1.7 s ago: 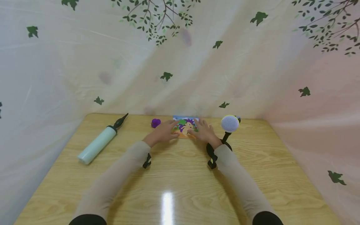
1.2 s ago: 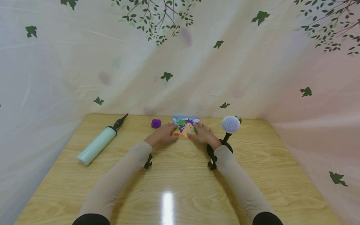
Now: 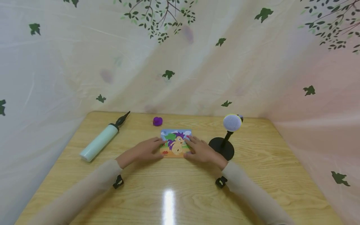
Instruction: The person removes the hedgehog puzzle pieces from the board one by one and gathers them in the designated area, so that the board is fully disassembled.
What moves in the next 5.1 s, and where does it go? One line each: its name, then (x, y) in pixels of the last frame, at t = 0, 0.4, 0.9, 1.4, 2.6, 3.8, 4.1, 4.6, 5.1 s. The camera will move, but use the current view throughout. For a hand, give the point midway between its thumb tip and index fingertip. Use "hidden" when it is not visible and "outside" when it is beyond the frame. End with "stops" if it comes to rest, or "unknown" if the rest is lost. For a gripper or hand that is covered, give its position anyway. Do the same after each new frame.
hedgehog puzzle board: (175, 144) (170, 148) (167, 151) stops
blue sky and green tree puzzle piece: (167, 134) (160, 138) (157, 141) stops
purple spines and green puzzle piece: (175, 136) (170, 140) (167, 142) stops
blue puzzle piece with hedgehog face: (185, 136) (181, 139) (177, 142) stops
blue and green puzzle edge piece: (166, 144) (160, 149) (156, 152) stops
left hand: (165, 148) (158, 154) (154, 158) (154, 158) (159, 144) stops
right hand: (186, 146) (181, 152) (180, 155) stops

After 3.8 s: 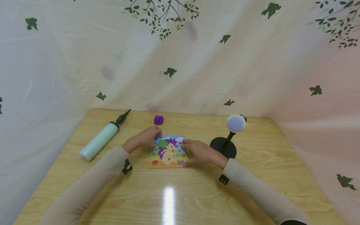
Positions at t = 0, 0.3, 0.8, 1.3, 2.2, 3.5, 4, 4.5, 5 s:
blue sky and green tree puzzle piece: (158, 141) (158, 141) (159, 141) (159, 140) (159, 140) (149, 138) (127, 143) (121, 143) (120, 144)
left hand: (160, 144) (160, 144) (161, 143) (161, 143) (163, 144) (153, 139) (131, 143) (124, 144) (124, 145)

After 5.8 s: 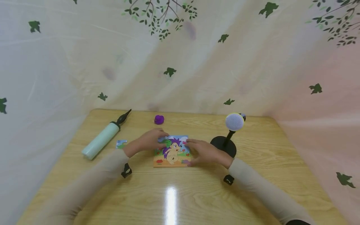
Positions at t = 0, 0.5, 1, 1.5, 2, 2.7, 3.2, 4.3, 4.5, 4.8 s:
left hand: (168, 142) (175, 142) (175, 142) (175, 142) (176, 142) (174, 141) (173, 142) (174, 139) stops

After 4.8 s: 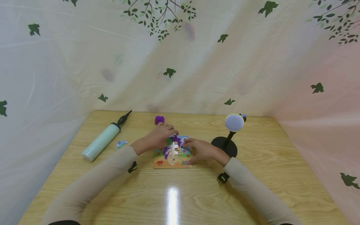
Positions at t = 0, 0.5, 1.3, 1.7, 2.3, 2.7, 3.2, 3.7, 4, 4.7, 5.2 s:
purple spines and green puzzle piece: (174, 141) (174, 141) (147, 137) (134, 144) (137, 146) (137, 146) stops
left hand: (174, 138) (174, 139) (147, 137) (134, 143) (137, 146) (136, 145) (137, 143) (139, 144) (138, 144) (160, 140) (183, 143)

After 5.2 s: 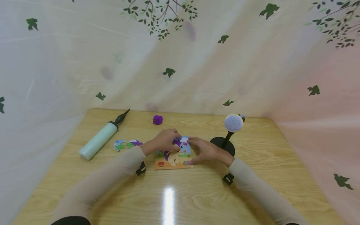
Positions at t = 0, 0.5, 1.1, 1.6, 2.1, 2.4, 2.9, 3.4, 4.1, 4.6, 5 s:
blue puzzle piece with hedgehog face: (184, 142) (186, 143) (185, 142) (185, 143) (186, 143) (186, 143) (179, 138) (156, 136) (150, 146) stops
left hand: (182, 143) (187, 144) (186, 145) (187, 144) (187, 144) (188, 143) (181, 137) (159, 136) (151, 145) stops

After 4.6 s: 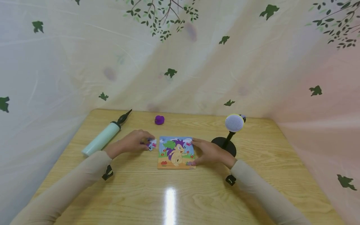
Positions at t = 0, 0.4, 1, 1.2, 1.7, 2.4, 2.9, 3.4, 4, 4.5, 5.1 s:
left hand: (152, 143) (153, 142) (164, 145) (167, 149) (171, 153) (172, 153) (172, 152) stops

